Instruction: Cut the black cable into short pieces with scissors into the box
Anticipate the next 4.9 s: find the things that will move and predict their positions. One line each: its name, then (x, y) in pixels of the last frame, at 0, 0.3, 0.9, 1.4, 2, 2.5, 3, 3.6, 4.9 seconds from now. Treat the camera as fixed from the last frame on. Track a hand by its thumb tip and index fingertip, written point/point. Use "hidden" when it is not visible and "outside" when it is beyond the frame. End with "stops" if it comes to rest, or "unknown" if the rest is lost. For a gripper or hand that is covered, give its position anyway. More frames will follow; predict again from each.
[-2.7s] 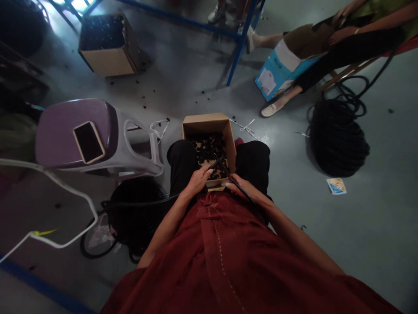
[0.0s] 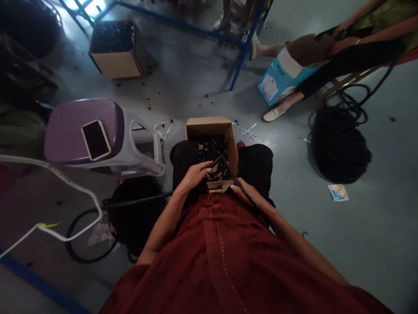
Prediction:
dark scissors: (232, 176) (236, 177) (236, 154) (234, 138) (235, 129) (238, 131) (234, 131) (233, 126) (233, 127)
black cable: (209, 167) (209, 162) (210, 162) (223, 152) (230, 140) (223, 119) (221, 118) (220, 115) (221, 113)
left hand: (210, 169)/(213, 162) (209, 166)/(210, 158) (216, 161)/(216, 163) (230, 151)/(228, 155) (235, 136)/(230, 147) (227, 114)/(227, 120) (225, 117)/(225, 123) (223, 114)/(220, 121) (226, 111)/(221, 120)
right hand: (233, 187)/(232, 184) (234, 185)/(233, 183) (229, 162)/(231, 156) (229, 147)/(228, 139) (233, 136)/(231, 131) (234, 133)/(234, 131) (233, 134)/(232, 133) (231, 127)/(229, 128) (231, 127)/(227, 128)

